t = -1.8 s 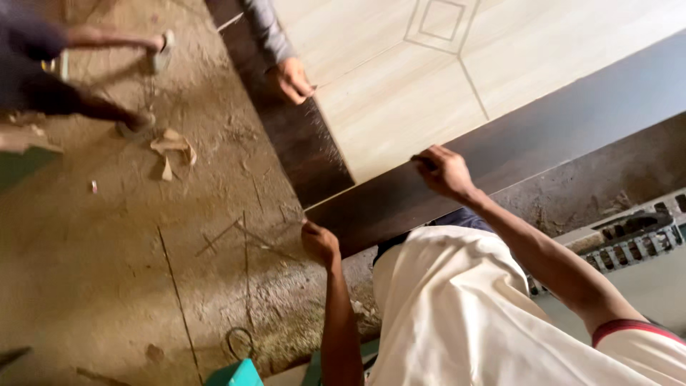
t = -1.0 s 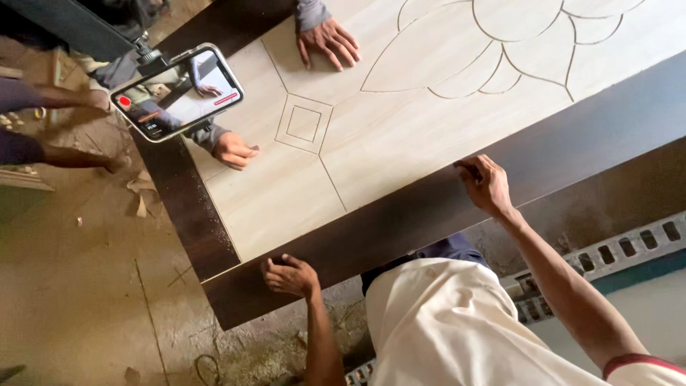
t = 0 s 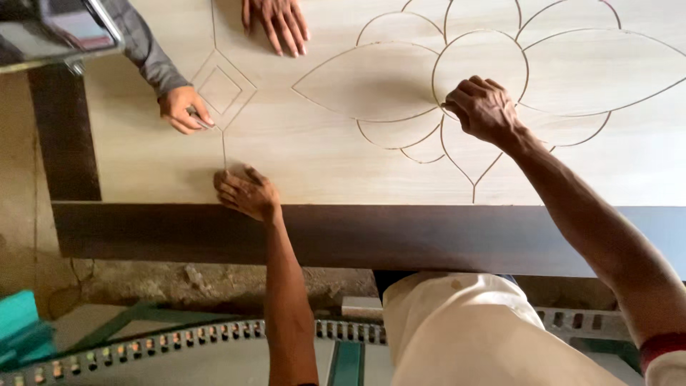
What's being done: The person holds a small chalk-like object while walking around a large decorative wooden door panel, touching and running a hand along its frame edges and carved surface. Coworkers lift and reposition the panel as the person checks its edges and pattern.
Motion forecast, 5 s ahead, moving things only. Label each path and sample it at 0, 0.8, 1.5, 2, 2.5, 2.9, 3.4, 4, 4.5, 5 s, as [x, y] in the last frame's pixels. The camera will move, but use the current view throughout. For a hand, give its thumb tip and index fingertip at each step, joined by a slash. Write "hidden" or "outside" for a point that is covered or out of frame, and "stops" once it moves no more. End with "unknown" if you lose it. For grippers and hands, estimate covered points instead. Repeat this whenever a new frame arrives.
small dark chalk-like piece: [446, 107] [457, 109] [448, 114] [413, 122] [373, 120] [353, 115] [298, 86] [479, 60] [455, 51] [396, 42]
left hand: [245, 163]/[221, 168] [254, 167]/[227, 172] [257, 167]/[230, 173] [254, 165]/[227, 170] [257, 165]/[230, 170] [259, 167]/[234, 172] [256, 168]/[230, 173] [252, 166]/[227, 172] [254, 166]/[231, 172] [258, 171]/[230, 175]
right hand: [445, 105]/[452, 103] [461, 109]/[460, 107] [450, 116]/[450, 113] [419, 123]/[418, 120] [377, 120]/[378, 120] [355, 114]/[354, 113] [290, 85]/[288, 83] [466, 58]/[467, 54] [445, 50]/[448, 47] [389, 36]/[395, 43]

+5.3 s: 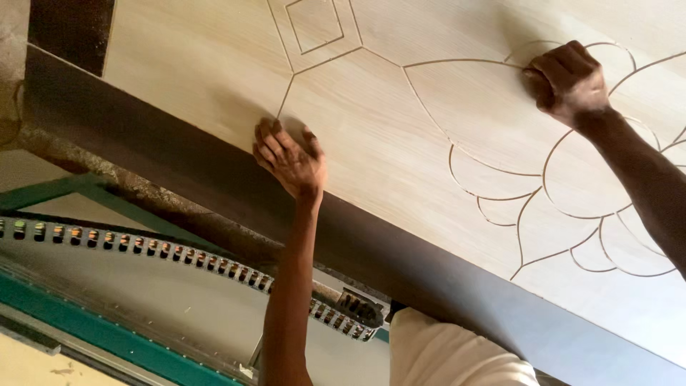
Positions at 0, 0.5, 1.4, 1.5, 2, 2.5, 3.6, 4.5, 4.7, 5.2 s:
small dark chalk-like piece: [528, 71] [443, 60] [565, 93] [590, 99] [645, 279] outside hidden outside outside outside
left hand: [306, 128]/[275, 119] [306, 129]/[274, 120] [302, 119]/[268, 110] [302, 116]/[267, 109] [353, 145]/[313, 128] [495, 249]/[468, 227] [613, 314]/[576, 305] outside outside outside
right hand: [534, 58]/[532, 73] [430, 59]/[429, 53] [556, 80]/[561, 83] [575, 94]/[577, 94] [638, 274]/[638, 271] outside outside outside outside outside

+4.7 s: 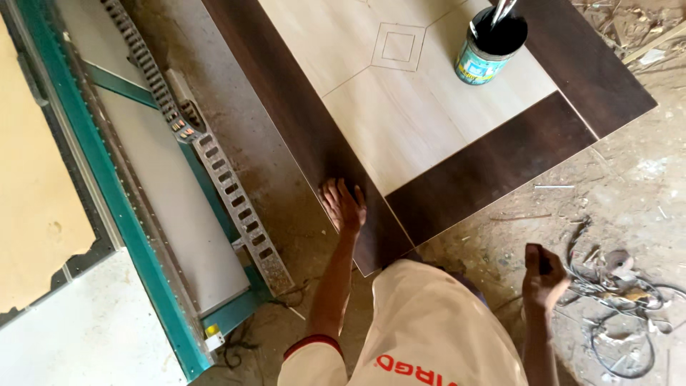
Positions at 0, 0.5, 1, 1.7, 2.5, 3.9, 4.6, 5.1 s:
small dark chalk-like piece: [538, 254] [485, 155] [473, 157] [444, 114] [466, 74] [430, 23] [391, 23] [431, 29]
left hand: [354, 185]/[336, 177] [330, 173]/[308, 172] [326, 178]/[305, 178] [328, 178]/[307, 179] [323, 160]/[305, 166] [363, 110]/[343, 124] [359, 98]/[337, 113] [363, 106]/[342, 123]
right hand: [531, 248]/[534, 247] [478, 152]/[481, 151] [469, 157]/[471, 155] [439, 110]/[439, 107] [463, 74]/[461, 72] [415, 33]/[422, 24] [379, 29]/[386, 25] [424, 34]/[420, 33]

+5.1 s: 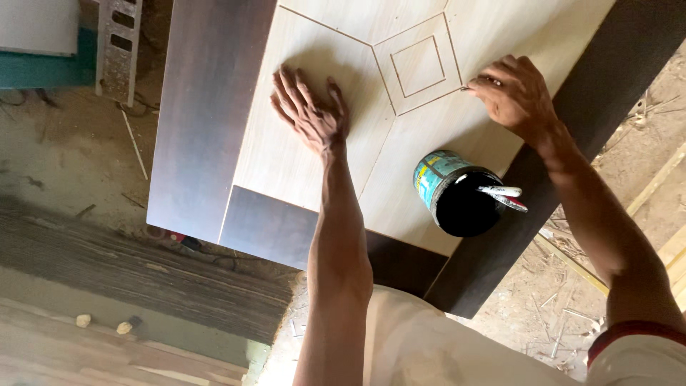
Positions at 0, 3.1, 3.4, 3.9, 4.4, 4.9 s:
small dark chalk-like piece: [472, 87] hidden [481, 234] [485, 244] [481, 246] [485, 251]
left hand: [327, 69]/[288, 55] [347, 206]/[327, 187] [347, 208]/[327, 190] [345, 210]/[326, 193] stops
right hand: [463, 82]/[461, 76] [490, 234]/[491, 230] [473, 234]/[474, 228] [480, 247]/[484, 242] [476, 249]/[481, 242] [481, 254]/[484, 246]

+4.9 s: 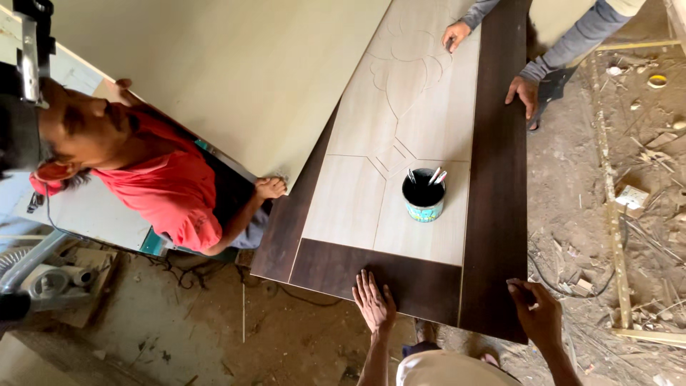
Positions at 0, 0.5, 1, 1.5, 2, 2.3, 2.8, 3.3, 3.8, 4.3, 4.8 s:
small dark chalk-like piece: [516, 284] [524, 291] [523, 294] [514, 289] [510, 284] [503, 279] [505, 282] [505, 281] [504, 282] [503, 288] [504, 290]
left hand: [385, 284]/[368, 270] [384, 283]/[368, 270] [387, 286]/[370, 272] [386, 285]/[371, 272] [389, 287]/[372, 274] [388, 287]/[373, 274] [388, 289]/[372, 275] [387, 289]/[372, 275] [388, 288]/[373, 274] [390, 290]/[375, 278] [374, 252]/[363, 246]
right hand: [513, 287]/[514, 281] [520, 295]/[523, 288] [520, 297]/[521, 289] [511, 293]/[513, 286] [508, 288]/[513, 282] [500, 282]/[506, 277] [503, 285]/[505, 279] [502, 286]/[506, 280] [501, 286]/[503, 279] [499, 291]/[502, 286] [501, 293]/[506, 288]

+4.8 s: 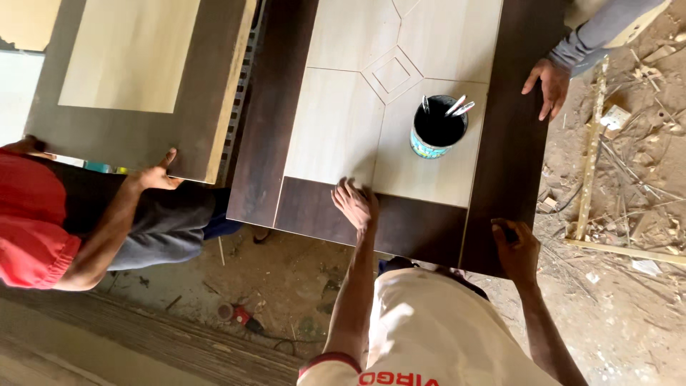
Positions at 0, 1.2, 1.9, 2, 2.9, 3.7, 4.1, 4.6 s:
small dark chalk-like piece: [499, 224] [433, 74] [429, 78] [428, 76] [426, 76] [406, 59] [476, 67] [494, 122]
left hand: [363, 184]/[351, 178] [365, 150]/[344, 155] [369, 153]/[347, 155] [369, 154]/[347, 156] [366, 155]/[346, 159] [363, 158]/[343, 162] [364, 157]/[345, 162] [399, 157]/[384, 137]
right hand: [496, 227]/[501, 222] [414, 70]/[424, 69] [414, 74]/[422, 72] [412, 72]/[418, 69] [417, 78]/[417, 70] [398, 57]/[402, 55] [468, 66]/[468, 66] [491, 129]/[495, 123]

